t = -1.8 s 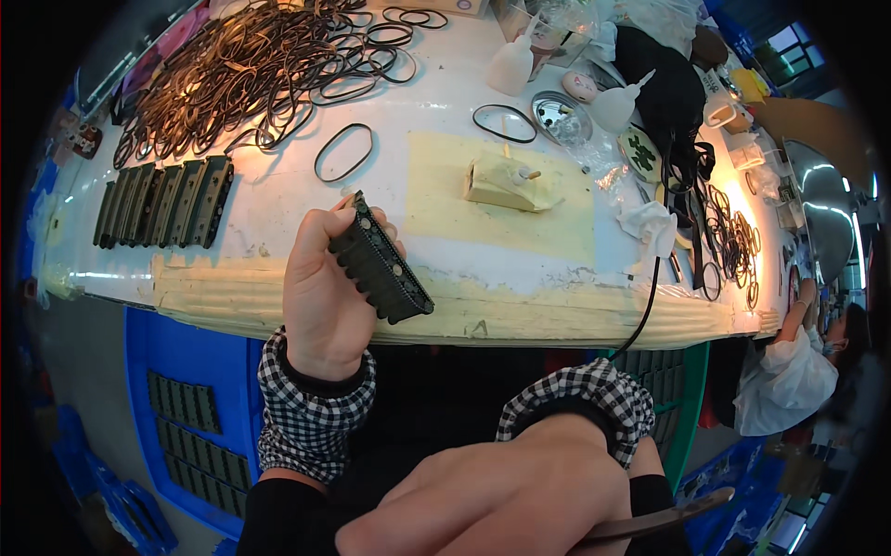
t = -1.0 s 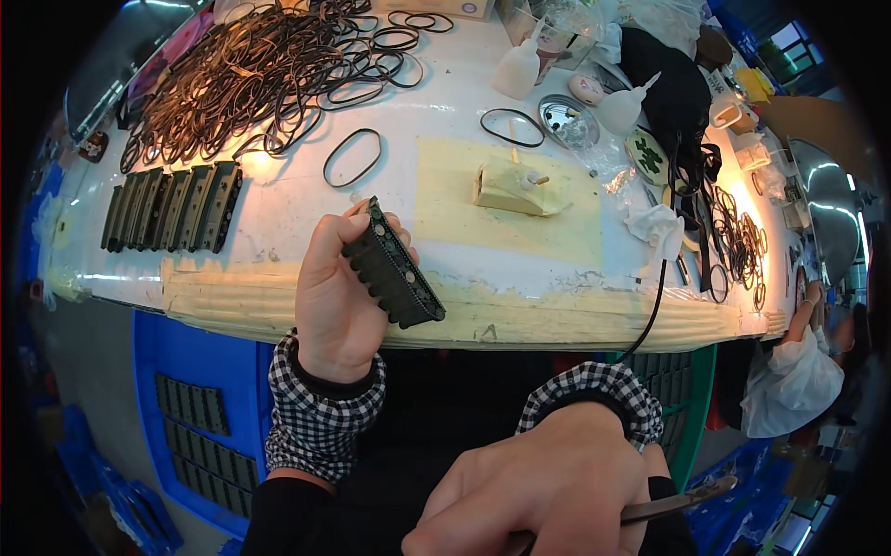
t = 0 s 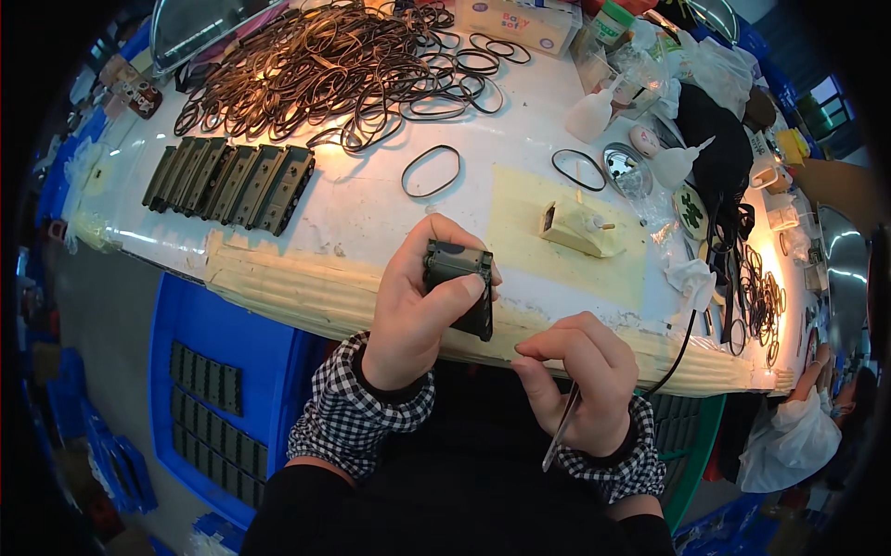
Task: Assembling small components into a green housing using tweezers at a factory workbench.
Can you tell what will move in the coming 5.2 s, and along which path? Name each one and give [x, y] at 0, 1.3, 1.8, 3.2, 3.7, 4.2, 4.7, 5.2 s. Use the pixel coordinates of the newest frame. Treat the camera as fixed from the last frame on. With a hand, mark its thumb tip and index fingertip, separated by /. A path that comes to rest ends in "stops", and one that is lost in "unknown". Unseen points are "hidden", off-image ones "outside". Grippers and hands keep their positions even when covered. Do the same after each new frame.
green toy tank hull housing: [464, 282] [483, 320] [485, 325] [398, 255] [431, 320] [447, 335] [444, 344] [444, 349]
metal tweezers: [564, 420] [561, 419] [559, 417] [364, 71] [645, 168] [657, 216] [644, 242] [642, 251]
black rubber track loop: hidden hidden hidden hidden [522, 231] [539, 260] [531, 284] [528, 286]
left hand: [474, 281]/[470, 251] [457, 275]/[494, 256] [467, 282]/[491, 261] [379, 238]/[388, 210] [368, 279]/[454, 236] [383, 305]/[483, 237] [377, 311]/[490, 248] [380, 323]/[494, 259]
right hand: [511, 362]/[531, 352] [513, 360]/[532, 356] [513, 359]/[530, 356] [361, 71]/[354, 67] [553, 193]/[543, 180] [585, 223]/[557, 225] [569, 253]/[534, 244] [575, 237]/[544, 235]

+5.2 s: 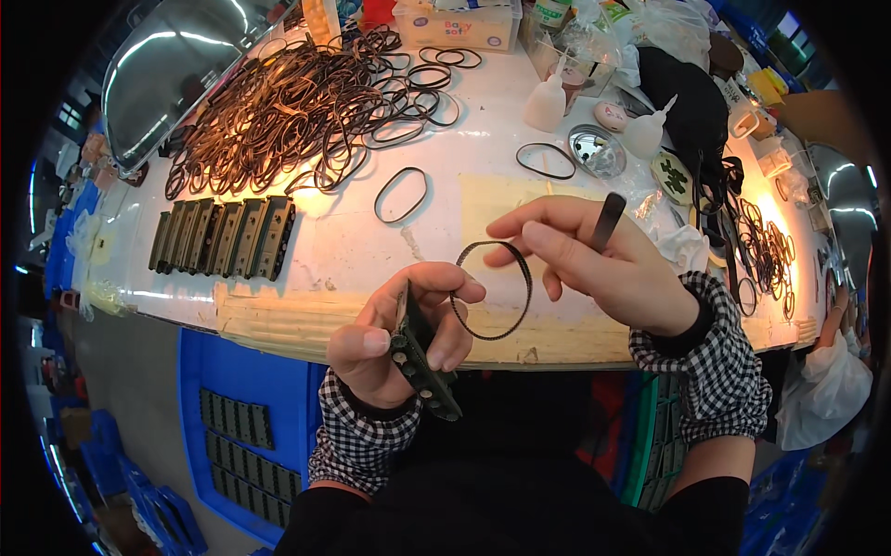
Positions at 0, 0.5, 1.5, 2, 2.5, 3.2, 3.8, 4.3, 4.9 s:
green toy tank hull housing: [420, 361] [458, 350] [446, 313] [430, 292] [436, 282] [455, 274] [454, 267] stops
metal tweezers: [604, 231] [601, 260] [641, 303] [573, 323] [566, 347] [552, 256] [540, 229] [530, 226] [532, 244]
black rubber track loop: [491, 289] [509, 265] [550, 258] [487, 265] [480, 268] [446, 239] [449, 229] [451, 227] [461, 225]
left hand: [356, 347]/[457, 268] [468, 385]/[507, 312] [409, 281]/[434, 238] [394, 265]/[444, 227] [382, 265]/[436, 238] [476, 293]/[438, 246] [484, 282]/[435, 246] stops
right hand: [529, 232]/[504, 234] [515, 268]/[504, 282] [567, 282]/[547, 269] [502, 296]/[499, 285] [487, 302]/[490, 290] [469, 253]/[475, 257] [470, 234]/[479, 242] [467, 236]/[482, 242] [468, 244]/[478, 246]

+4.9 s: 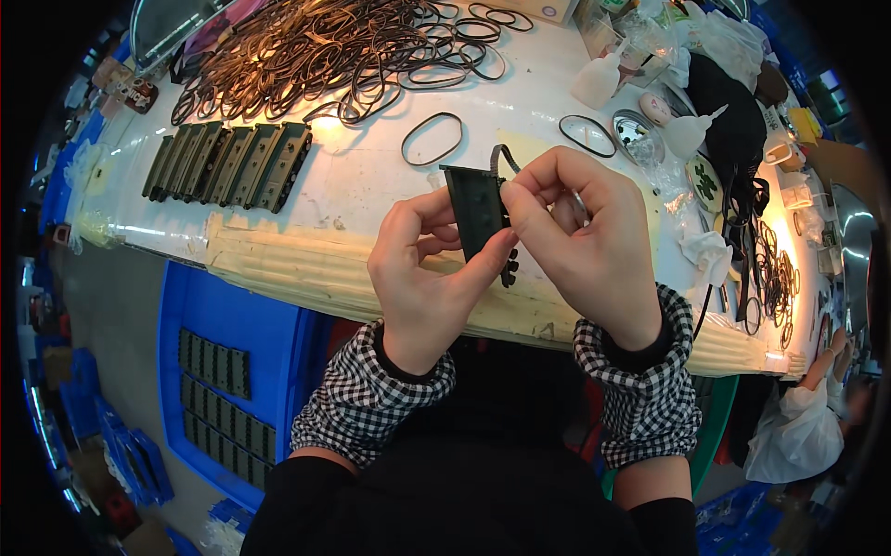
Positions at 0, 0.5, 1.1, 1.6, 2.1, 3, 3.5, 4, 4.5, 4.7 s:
green toy tank hull housing: [479, 218] [476, 216] [491, 251] [488, 244] [491, 236] [492, 264] [481, 285] [481, 284] [488, 241] [489, 246]
metal tweezers: [579, 208] [549, 218] [623, 229] [545, 329] [532, 317] [618, 326] [600, 275] [569, 325] [528, 352] [526, 344]
black rubber track loop: [505, 174] [502, 182] [521, 223] [517, 201] [516, 206] [513, 252] [512, 273] [509, 276] [499, 212] [510, 224]
left hand: [508, 238]/[461, 195] [503, 238]/[459, 197] [489, 244]/[488, 207] [483, 239]/[485, 202] [494, 242]/[487, 200] [485, 251]/[502, 226] [499, 253]/[516, 243] [499, 256]/[511, 247] [480, 219]/[474, 198] [485, 220]/[476, 197]
right hand: [511, 196]/[519, 200] [501, 202]/[519, 209] [545, 184]/[556, 169] [500, 261]/[520, 256] [506, 270]/[521, 267] [545, 253]/[555, 211] [537, 225]/[532, 206] [545, 249]/[528, 219] [504, 282]/[517, 256] [510, 277]/[522, 258]

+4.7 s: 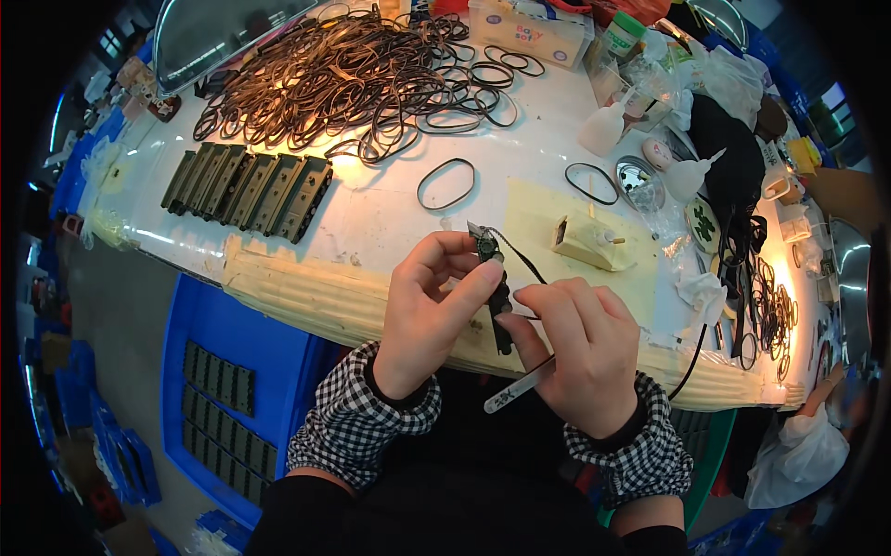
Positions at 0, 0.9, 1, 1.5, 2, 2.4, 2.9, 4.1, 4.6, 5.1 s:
green toy tank hull housing: [496, 289] [501, 302] [495, 316] [498, 327] [485, 336] [483, 339] [483, 337] [487, 346] [493, 345] [483, 335]
metal tweezers: [526, 381] [514, 408] [554, 394] [592, 342] [569, 366] [559, 374] [589, 352] [570, 373] [573, 357] [592, 356]
black rubber track loop: [517, 270] [522, 290] [527, 307] [525, 329] [516, 329] [515, 330] [516, 328] [515, 340] [514, 340] [514, 328]
left hand: [494, 265]/[485, 242] [507, 277]/[504, 263] [508, 287]/[506, 271] [507, 302]/[518, 289] [505, 298]/[520, 300] [502, 306]/[518, 308] [503, 301]/[517, 304] [507, 309]/[519, 306] [506, 306]/[521, 303] [503, 295]/[524, 298]
right hand: [514, 319]/[526, 302] [502, 348]/[509, 332] [518, 336]/[529, 309] [537, 289]/[539, 272] [531, 291]/[538, 277] [546, 310]/[533, 288] [537, 295]/[538, 276] [528, 303]/[539, 290] [528, 295]/[539, 283] [535, 295]/[533, 277]

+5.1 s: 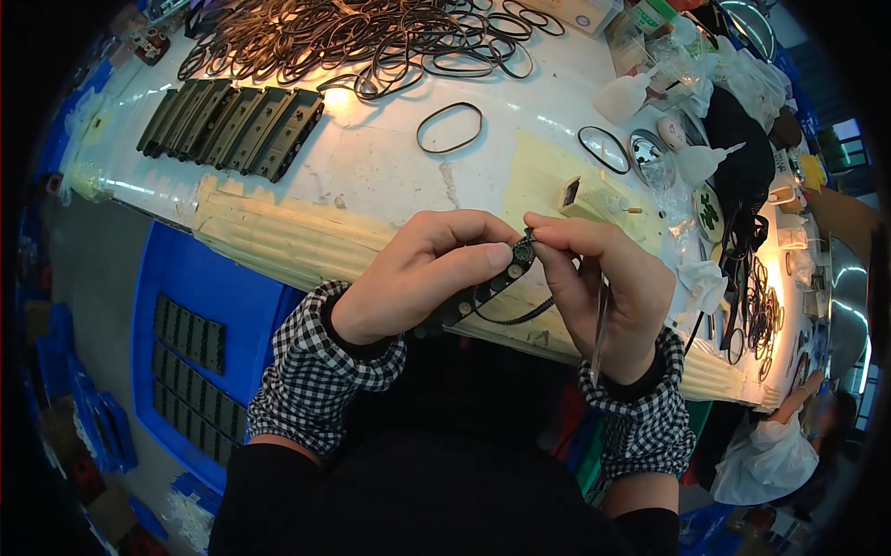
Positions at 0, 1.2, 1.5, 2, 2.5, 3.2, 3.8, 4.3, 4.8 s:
green toy tank hull housing: [477, 293] [486, 298] [491, 295] [516, 266] [519, 267] [521, 270] [505, 295] [507, 294] [522, 269]
metal tweezers: [600, 328] [598, 334] [596, 336] [592, 337] [596, 343] [603, 344] [601, 346] [600, 338] [597, 333]
black rubber track loop: [514, 288] [515, 296] [518, 292] [521, 296] stops
left hand: [506, 249]/[525, 256] [505, 258]/[522, 265] [511, 261]/[521, 259] [523, 280]/[524, 258] [515, 286]/[526, 260] [525, 286]/[527, 267] [514, 275]/[528, 258] [507, 279]/[530, 258] [521, 286]/[527, 265]
right hand: [541, 253]/[543, 232] [540, 262]/[542, 244] [540, 258]/[547, 238] [541, 256]/[546, 244] [542, 259]/[547, 247] [550, 275]/[555, 256] [549, 271]/[553, 256] [549, 266]/[555, 251] [549, 257]/[555, 245]

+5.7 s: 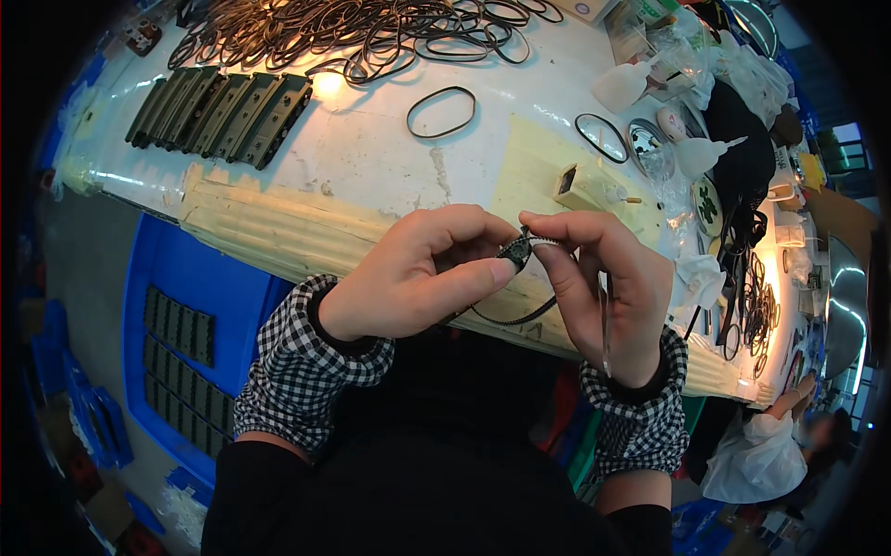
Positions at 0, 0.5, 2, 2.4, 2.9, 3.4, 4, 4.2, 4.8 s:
green toy tank hull housing: [511, 259] [511, 260] [494, 276] [495, 265] [488, 265] [490, 270] [493, 271] [496, 265] [496, 249]
metal tweezers: [606, 320] [589, 333] [577, 337] [561, 336] [582, 304] [578, 301] [659, 316] [655, 344] [609, 320]
black rubber track loop: [518, 284] [519, 289] [517, 283] [516, 280] [524, 263] [526, 268] [537, 257] [541, 256] [545, 240]
right hand: [542, 250]/[543, 224] [543, 251]/[548, 234] [538, 252]/[548, 234] [533, 245]/[539, 229] [534, 227]/[538, 206] [533, 227]/[533, 207] [715, 342]/[613, 222] [686, 381]/[605, 273] [543, 293]/[564, 257]

